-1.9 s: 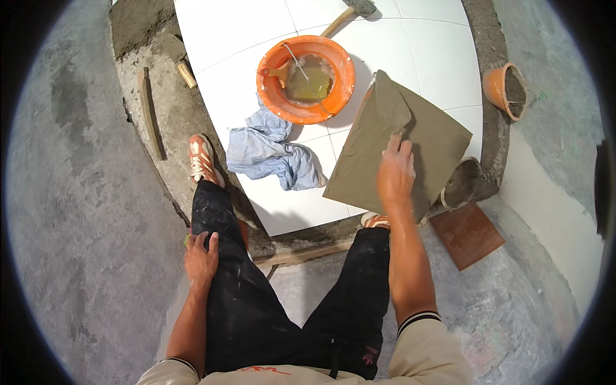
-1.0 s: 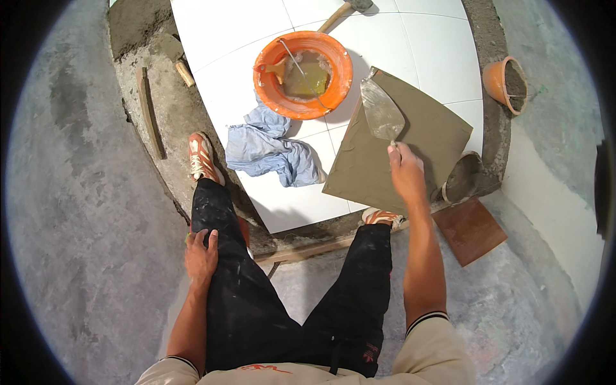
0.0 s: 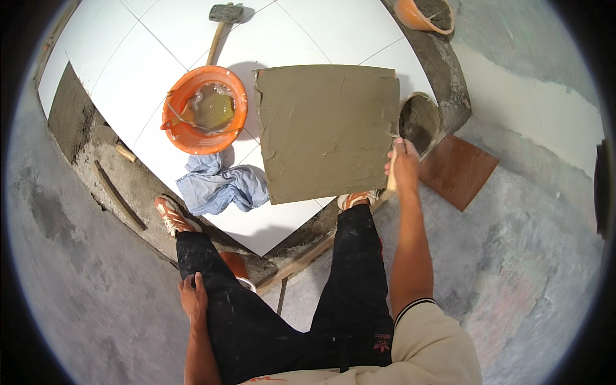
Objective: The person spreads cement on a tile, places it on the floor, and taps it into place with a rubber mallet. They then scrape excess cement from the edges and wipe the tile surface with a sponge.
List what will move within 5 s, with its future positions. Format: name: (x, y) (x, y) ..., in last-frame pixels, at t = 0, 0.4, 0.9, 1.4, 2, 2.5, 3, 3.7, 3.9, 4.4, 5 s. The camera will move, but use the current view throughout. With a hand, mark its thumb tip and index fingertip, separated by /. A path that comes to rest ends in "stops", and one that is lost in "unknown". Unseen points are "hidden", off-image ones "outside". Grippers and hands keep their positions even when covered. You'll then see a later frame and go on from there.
steel trowel with wooden handle: (395, 140) (405, 136) (406, 146) (408, 194) (362, 159) (380, 151) (410, 80) (388, 90) (385, 55) (426, 111) (392, 102)
left hand: (197, 275)/(193, 277) (199, 274)/(192, 276) (198, 275)/(191, 277) (194, 271)/(188, 275) (196, 269)/(186, 271) (198, 269)/(190, 273) (204, 269)/(196, 274) (222, 265)/(214, 271) (221, 265)/(214, 271) (213, 267)/(206, 272) (203, 274)/(198, 278)
right hand: (398, 138)/(392, 141) (415, 131)/(412, 142) (414, 136)/(406, 144) (417, 190)/(414, 201) (372, 177)/(373, 178) (390, 174)/(398, 169) (428, 83)/(430, 82) (403, 86)/(403, 81) (397, 61)/(398, 61) (433, 139)/(438, 134) (395, 128)/(400, 123)

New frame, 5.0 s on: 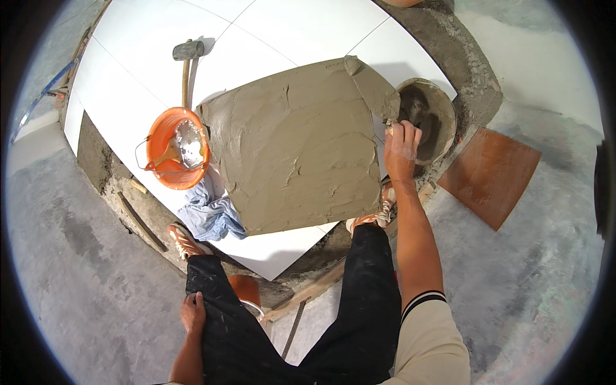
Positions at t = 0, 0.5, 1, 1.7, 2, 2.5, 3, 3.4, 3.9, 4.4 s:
steel trowel with wooden handle: (381, 100) (432, 154) (417, 132) (418, 150) (419, 159) (420, 172) stops
large white tile with cement-coated back: (295, 149) (295, 149) (295, 149) (299, 144) (267, 167) (67, 222) (67, 243) (62, 216) (36, 189) (55, 132)
left hand: (197, 294)/(196, 297) (197, 293)/(196, 297) (193, 267)/(194, 265) (204, 149)/(227, 143) (176, 179)/(197, 167) (72, 248)/(71, 226) (79, 263)/(77, 249) (84, 230)/(87, 218) (56, 191)/(58, 176) (80, 168)/(88, 165)
right hand: (388, 132)/(393, 125) (428, 193)/(437, 188) (420, 146)/(428, 139) (404, 137)/(387, 139) (408, 153)/(383, 145) unknown

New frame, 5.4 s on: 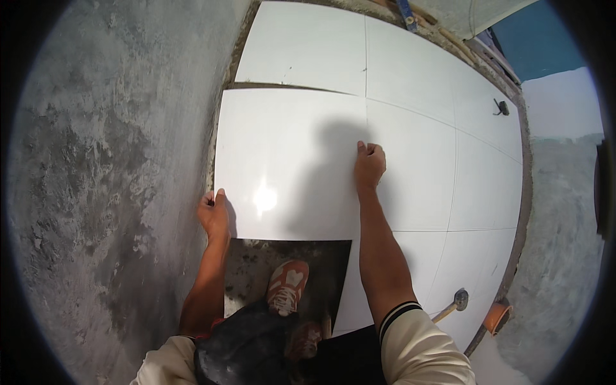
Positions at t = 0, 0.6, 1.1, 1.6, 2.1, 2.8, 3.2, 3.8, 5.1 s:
large white tile with cement-coated back: (291, 164) (291, 157) (292, 154) (291, 151) (292, 152) (289, 152) (289, 147) (290, 155) (290, 155)
rubber mallet with wooden handle: (453, 306) (453, 306) (453, 306) (453, 306) (453, 306) (453, 306) (453, 306) (442, 300) (324, 150)
left hand: (221, 189)/(219, 194) (220, 178)/(217, 181) (219, 175)/(216, 178) (224, 172)/(216, 173) (222, 169)/(220, 173) (226, 171)/(210, 167) (242, 177)/(220, 160) (294, 179)/(283, 150) (297, 172)/(282, 147)
right hand: (360, 143)/(366, 148) (358, 140)/(363, 146) (356, 135)/(363, 140) (360, 136)/(365, 141) (375, 147)/(379, 148) (355, 160)/(358, 161) (406, 206)/(411, 211) (419, 310)/(421, 316) (330, 189)/(337, 197)

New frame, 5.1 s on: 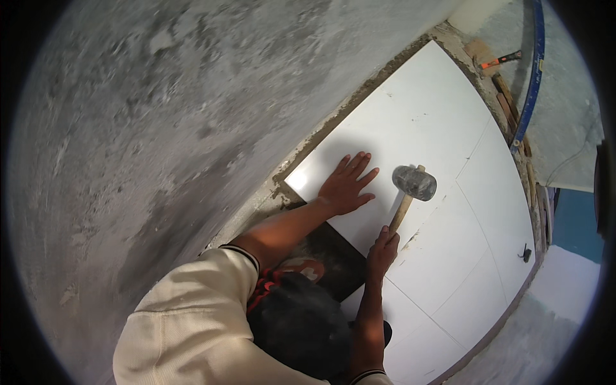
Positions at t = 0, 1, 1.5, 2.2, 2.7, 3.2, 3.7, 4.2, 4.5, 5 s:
rubber mallet with wooden handle: (407, 197) (417, 228) (417, 228) (442, 195) (450, 189) (438, 156) (426, 154) (425, 177) (424, 176) (407, 230)
left hand: (374, 196)/(377, 169) (369, 184)/(375, 160) (369, 185)/(376, 162) (371, 188)/(379, 164) (374, 194)/(384, 180) (373, 194)/(384, 182) (373, 195)/(384, 179) (367, 214)/(375, 191) (360, 214)/(367, 191) (326, 221)/(334, 200)
right hand: (386, 228)/(383, 237) (364, 239)/(365, 246) (363, 238)/(365, 247) (383, 214)/(390, 221) (393, 201)/(395, 207) (391, 189)/(395, 196) (394, 189)/(399, 194) (391, 200)/(394, 204) (389, 205)/(393, 210) (351, 242)/(360, 246)

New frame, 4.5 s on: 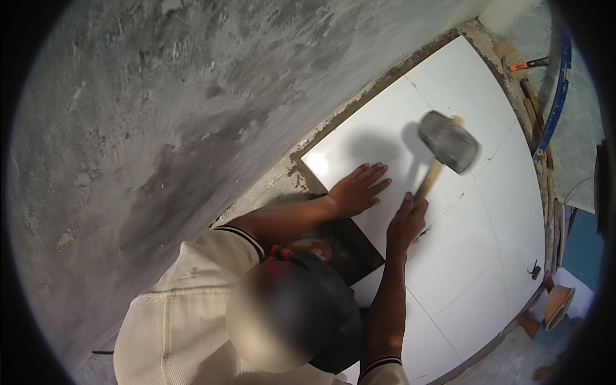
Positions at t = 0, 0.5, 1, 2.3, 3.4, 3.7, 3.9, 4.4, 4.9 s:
rubber mallet with wooden handle: (439, 160) (402, 209) (396, 240) (427, 216) (459, 188) (438, 150) (429, 147) (438, 145) (421, 135)
left hand: (376, 200)/(386, 178) (341, 203)/(351, 183) (390, 183)/(403, 167) (400, 178)/(412, 166) (402, 197)/(416, 186) (403, 198)/(412, 188) stops
right hand: (406, 194)/(409, 199) (364, 227)/(373, 232) (370, 245)/(371, 250) (402, 226)/(401, 230) (433, 212)/(436, 214) (424, 182)/(427, 188) (423, 179)/(428, 184) (420, 168)/(423, 175) (416, 171)/(420, 178)

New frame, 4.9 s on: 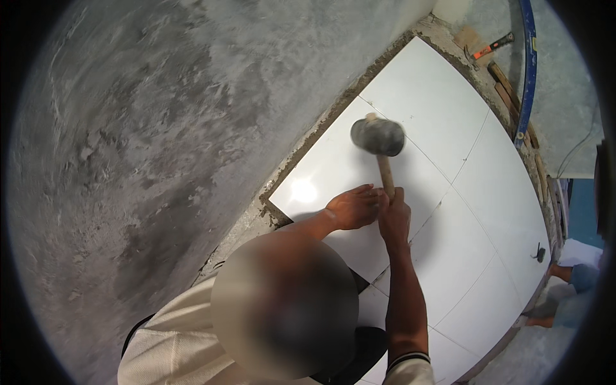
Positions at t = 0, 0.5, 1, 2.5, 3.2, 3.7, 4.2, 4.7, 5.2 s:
rubber mallet with wooden handle: (382, 154) (366, 179) (383, 176) (405, 179) (413, 166) (401, 156) (388, 207) (393, 219) (393, 214)
left hand: (372, 216)/(381, 206) (350, 239)/(357, 215) (346, 241)/(353, 216) (364, 219)/(373, 190) (362, 222)/(373, 193) (361, 220)/(369, 193) (382, 180)/(387, 162) (402, 156)/(410, 140) (403, 154)/(411, 139)
right hand: (381, 192)/(389, 197) (369, 217)/(375, 219) (367, 217)/(374, 221) (380, 215)/(386, 219) (380, 191)/(387, 198) (376, 189)/(383, 196) (365, 235)/(374, 237) (378, 235)/(376, 243) (366, 238)/(367, 246)

